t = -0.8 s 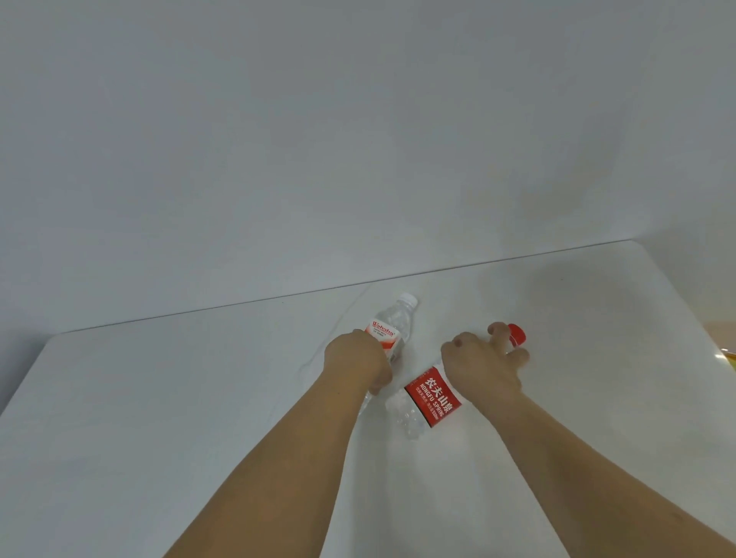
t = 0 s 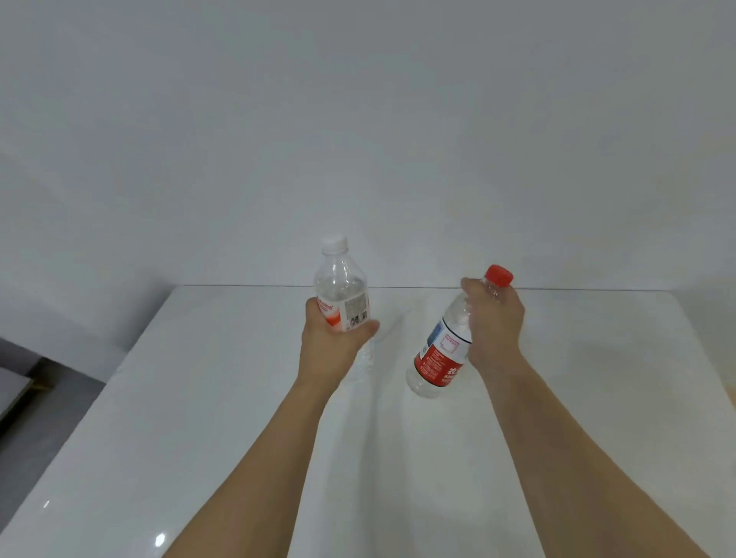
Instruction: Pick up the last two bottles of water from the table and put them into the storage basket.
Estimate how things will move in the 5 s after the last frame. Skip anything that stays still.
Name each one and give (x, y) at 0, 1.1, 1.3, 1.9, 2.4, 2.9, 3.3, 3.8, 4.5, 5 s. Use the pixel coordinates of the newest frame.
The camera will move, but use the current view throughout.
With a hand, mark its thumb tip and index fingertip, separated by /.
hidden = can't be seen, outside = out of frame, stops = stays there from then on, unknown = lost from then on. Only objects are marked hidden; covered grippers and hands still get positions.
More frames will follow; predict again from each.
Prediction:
water bottle with white cap: (346, 313) outside outside outside outside outside outside outside outside outside
water bottle with red cap and red label: (453, 336) outside outside outside outside outside outside outside outside outside
left hand: (376, 323)/(341, 304) outside outside outside outside outside outside outside outside outside
right hand: (462, 282)/(473, 284) outside outside outside outside outside outside outside outside outside

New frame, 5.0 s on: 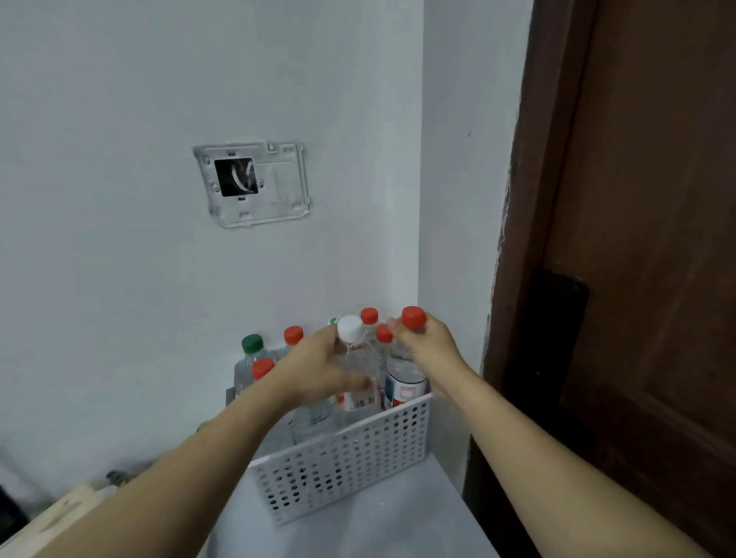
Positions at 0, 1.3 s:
water bottle with white cap: (358, 383) (353, 403)
water bottle with red cap and red label: (406, 370) (395, 389)
left hand: (373, 384)/(362, 346) (365, 396)/(355, 381)
right hand: (386, 317)/(390, 320) (393, 350)/(387, 361)

